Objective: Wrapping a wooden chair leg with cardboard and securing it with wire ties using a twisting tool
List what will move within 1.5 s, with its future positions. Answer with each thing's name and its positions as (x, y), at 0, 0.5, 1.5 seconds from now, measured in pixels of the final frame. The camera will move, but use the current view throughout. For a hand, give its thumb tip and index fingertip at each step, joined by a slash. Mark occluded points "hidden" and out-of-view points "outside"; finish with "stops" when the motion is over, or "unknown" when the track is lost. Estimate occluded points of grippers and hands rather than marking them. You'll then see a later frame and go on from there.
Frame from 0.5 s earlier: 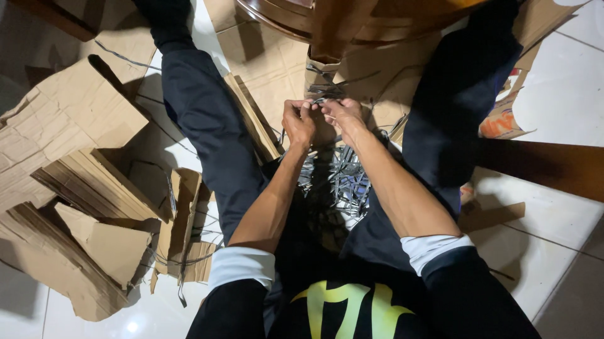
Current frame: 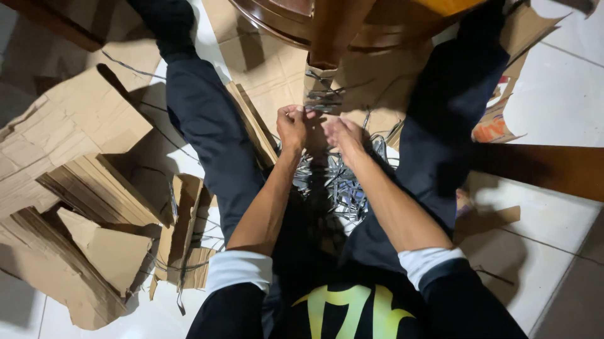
left hand: (302, 108)/(298, 108) (306, 160)/(304, 160) (320, 179)/(319, 176)
right hand: (335, 118)/(336, 120) (332, 162)/(332, 159) (332, 167)/(328, 165)

